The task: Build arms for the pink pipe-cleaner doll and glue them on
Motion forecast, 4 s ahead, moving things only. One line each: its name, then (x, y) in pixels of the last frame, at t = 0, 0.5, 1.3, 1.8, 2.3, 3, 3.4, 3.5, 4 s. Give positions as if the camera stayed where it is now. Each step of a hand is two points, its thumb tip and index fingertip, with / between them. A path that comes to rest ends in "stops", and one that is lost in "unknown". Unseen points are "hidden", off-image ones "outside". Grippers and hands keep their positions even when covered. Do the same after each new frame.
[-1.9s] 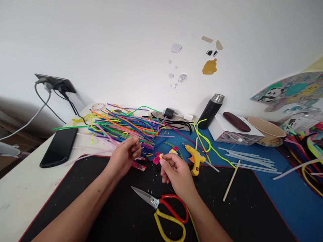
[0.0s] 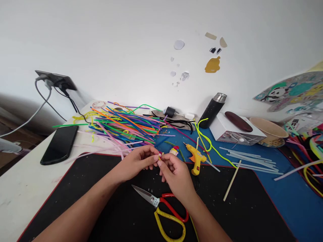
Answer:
small pink pipe-cleaner doll arm: (158, 158) (156, 159) (152, 159) (151, 161) (148, 166) (150, 185) (152, 184) (152, 183) (153, 187)
yellow pipe cleaner: (160, 158) (158, 159) (156, 159) (155, 162) (152, 170) (154, 187) (158, 188) stops
left hand: (162, 156)/(160, 159) (160, 153)/(157, 157) (157, 152)/(153, 155) (156, 156)/(154, 157) (152, 166)/(151, 167) (154, 188)/(153, 185) (155, 188)/(153, 183) (155, 186)/(153, 182) (155, 190)/(153, 187)
right hand: (158, 160)/(158, 163) (157, 161)/(157, 163) (158, 161)/(158, 167) (156, 164)/(157, 171) (151, 171)/(156, 178) (155, 188)/(162, 191) (159, 192)/(164, 195) (160, 189)/(166, 192) (161, 188)/(170, 190)

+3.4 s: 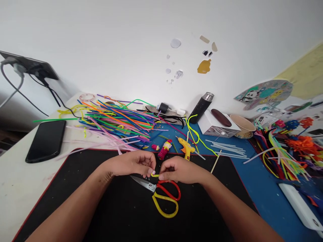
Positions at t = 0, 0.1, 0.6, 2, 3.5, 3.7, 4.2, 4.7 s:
small pink pipe-cleaner doll arm: (152, 172) (152, 171) (153, 174) (154, 169) (153, 162) stops
yellow pipe cleaner: (156, 175) (157, 174) (157, 175) (155, 170) (156, 160) stops
left hand: (156, 175)/(153, 172) (156, 173)/(153, 170) (156, 177)/(153, 175) (153, 171)/(153, 168) (158, 158)/(155, 157) stops
right hand: (158, 178)/(162, 181) (158, 176)/(163, 179) (159, 175)/(167, 176) (156, 167)/(157, 170) (156, 164)/(154, 165) (156, 164)/(154, 168) (156, 162)/(155, 168) (157, 162)/(157, 163)

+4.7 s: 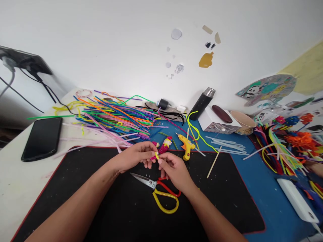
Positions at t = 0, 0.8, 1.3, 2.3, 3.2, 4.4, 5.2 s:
small pink pipe-cleaner doll arm: (154, 157) (155, 158) (154, 159) (153, 160) (152, 159) (154, 150) (158, 149)
yellow pipe cleaner: (157, 156) (158, 157) (157, 158) (157, 159) (156, 157) (157, 148) (160, 149)
left hand: (160, 154)/(157, 154) (159, 154)/(158, 155) (161, 153)/(157, 156) (158, 157)/(157, 156) (158, 154)/(155, 153) (155, 142)/(155, 147) (163, 154)/(158, 148)
right hand: (157, 159)/(157, 160) (158, 160)/(158, 161) (158, 161)/(157, 162) (158, 161)/(158, 162) (158, 158)/(158, 160) (158, 149)/(157, 152) (161, 149)/(160, 151)

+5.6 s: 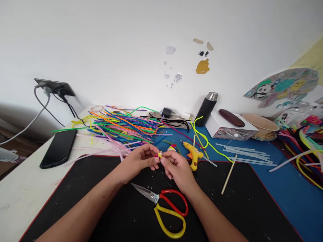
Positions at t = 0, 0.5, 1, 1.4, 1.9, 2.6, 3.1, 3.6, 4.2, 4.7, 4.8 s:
left hand: (162, 159)/(159, 155) (161, 158)/(157, 155) (162, 159)/(157, 156) (162, 159)/(156, 156) (162, 160)/(157, 157) (161, 160)/(157, 157) (162, 160)/(158, 157) (162, 156)/(159, 155) (161, 154)/(157, 157) (159, 151)/(155, 154) (158, 150)/(154, 153)

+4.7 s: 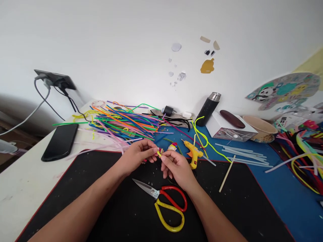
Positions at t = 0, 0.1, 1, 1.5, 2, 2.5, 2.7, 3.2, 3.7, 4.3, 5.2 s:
small pink pipe-cleaner doll arm: (157, 154) (157, 152) (153, 150) (151, 146) (149, 143) (148, 140) (149, 140) (149, 140) (149, 140) (148, 140) (147, 142)
yellow pipe cleaner: (160, 155) (160, 155) (175, 199) (169, 192) (179, 169) (177, 164) (169, 162) (157, 156) (167, 160) (133, 157) (78, 159)
scissors with red and yellow handles: (158, 196) (158, 196) (158, 196) (159, 197) (160, 194) (161, 199) (161, 204) (173, 189) (164, 179) (154, 175) (153, 168)
left hand: (162, 148)/(157, 151) (161, 148)/(156, 150) (160, 148)/(155, 150) (153, 142)/(152, 145) (151, 140)/(149, 143) (150, 136)/(147, 140) (150, 138)/(147, 139) (149, 138)/(148, 139) (149, 137)/(146, 139) (150, 138)/(147, 140) (152, 143)/(149, 142)
right hand: (161, 155)/(161, 159) (161, 155)/(160, 157) (156, 168)/(156, 164) (161, 196)/(157, 186) (173, 212)/(162, 194) (168, 228)/(160, 194) (159, 235)/(158, 201) (171, 196)/(165, 193) (165, 178)/(155, 178) (160, 167)/(143, 178) (157, 159)/(141, 172)

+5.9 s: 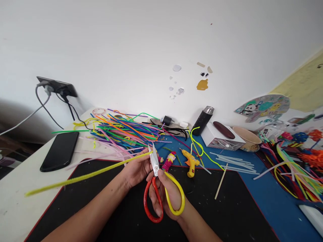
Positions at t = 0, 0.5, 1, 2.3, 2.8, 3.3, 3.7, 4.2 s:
small pink pipe-cleaner doll arm: (150, 153) (151, 152) (151, 151) (153, 151) (156, 154) (160, 159) stops
yellow pipe cleaner: (93, 173) (107, 168) (131, 154) (162, 176) stops
scissors with red and yellow handles: (157, 175) (157, 174) (157, 173) (160, 204) (154, 207) stops
left hand: (156, 155)/(155, 153) (156, 154)/(154, 154) (155, 154)/(153, 151) (154, 147)/(152, 149) (158, 150)/(155, 152) (163, 155)/(160, 156) (164, 157)/(163, 158) (167, 166)/(163, 160)
right hand: (161, 166)/(144, 176) (158, 169)/(148, 179) (155, 172)/(149, 181) (148, 221)/(156, 211) (161, 179)/(158, 184) (163, 156)/(161, 161) (165, 157)/(164, 162) (166, 159)/(164, 164)

